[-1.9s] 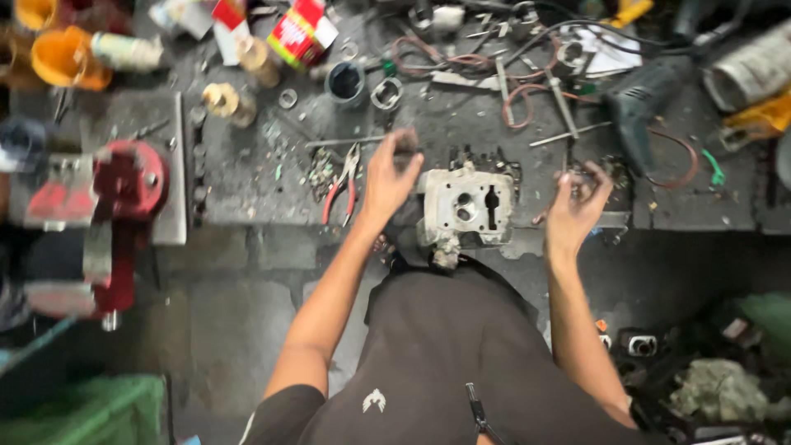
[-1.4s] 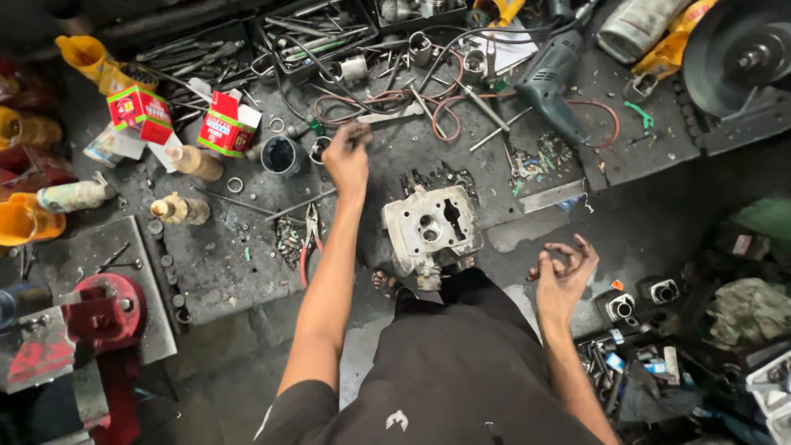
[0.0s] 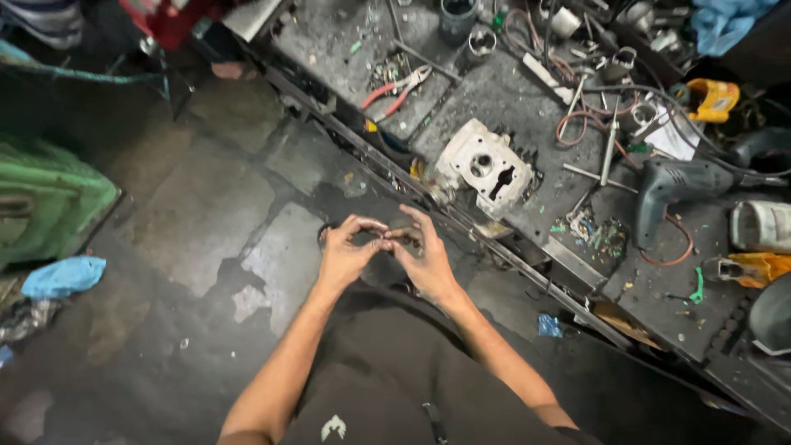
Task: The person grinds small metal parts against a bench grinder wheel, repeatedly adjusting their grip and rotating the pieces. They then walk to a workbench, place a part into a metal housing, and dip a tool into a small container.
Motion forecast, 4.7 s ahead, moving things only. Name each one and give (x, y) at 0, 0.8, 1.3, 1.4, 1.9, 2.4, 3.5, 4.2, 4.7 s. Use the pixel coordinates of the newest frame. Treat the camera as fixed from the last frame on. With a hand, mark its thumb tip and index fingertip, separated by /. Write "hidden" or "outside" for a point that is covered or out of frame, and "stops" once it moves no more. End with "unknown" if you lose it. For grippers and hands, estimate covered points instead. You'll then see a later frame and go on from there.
small metal engine valve: (384, 236) (238, 173) (191, 101) (175, 76) outside outside outside outside outside
left hand: (389, 245)/(383, 231) (242, 178)/(242, 170) (196, 104)/(196, 94) (178, 74)/(179, 66) outside outside outside outside outside
right hand: (391, 246)/(401, 208) (257, 170)/(255, 149) (292, 54)/(289, 53) (297, 5)/outside outside outside outside outside outside

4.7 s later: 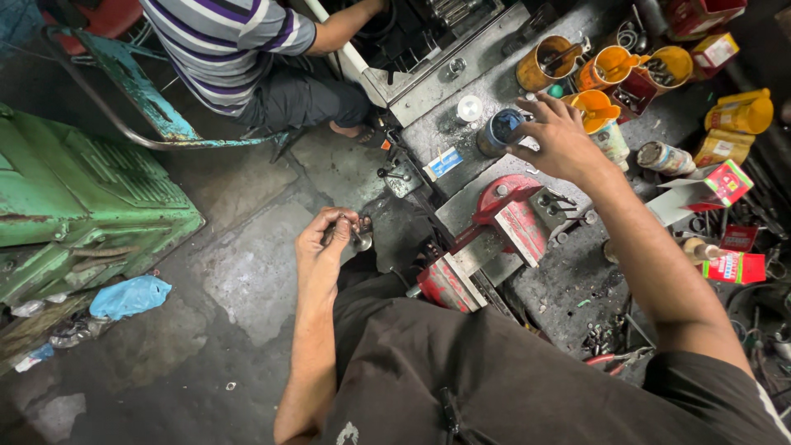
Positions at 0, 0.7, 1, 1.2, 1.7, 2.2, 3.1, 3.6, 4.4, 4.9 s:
small metal engine valve: (356, 237) (367, 237) (330, 231) (335, 217) (367, 208) (359, 219) (371, 230) (369, 234) (370, 237) (387, 244)
left hand: (350, 220)/(354, 219) (356, 220)/(362, 221) (313, 209)/(314, 201) (317, 205)/(308, 197) (351, 198)/(345, 193) (345, 212)/(339, 205) (358, 221)/(352, 215) (355, 224)/(350, 218) (354, 226)/(350, 219) (373, 230)/(371, 223)
right hand: (505, 155)/(510, 137) (503, 151)/(506, 136) (542, 124)/(525, 111) (698, 95)/(565, 105) (527, 132)/(520, 97) (514, 145)/(506, 134) (517, 153)/(527, 79) (505, 158)/(511, 136) (507, 159)/(515, 123) (517, 156)/(519, 132)

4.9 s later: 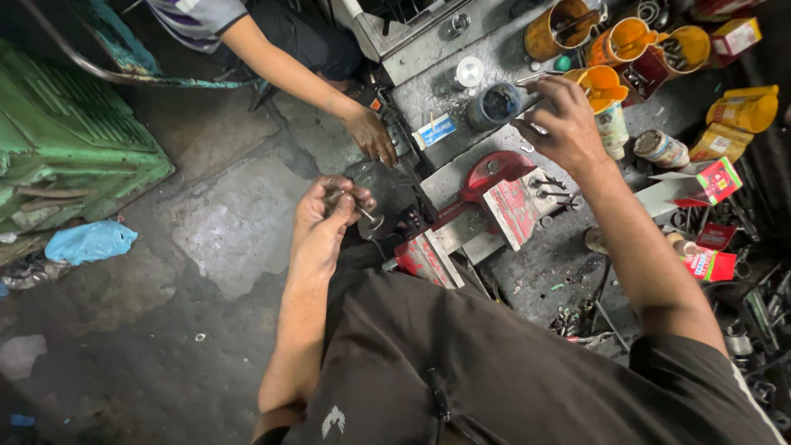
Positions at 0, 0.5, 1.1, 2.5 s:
right hand: (511, 129)/(516, 102) (491, 131)/(512, 70) (481, 137)/(487, 107) (476, 129)/(487, 100)

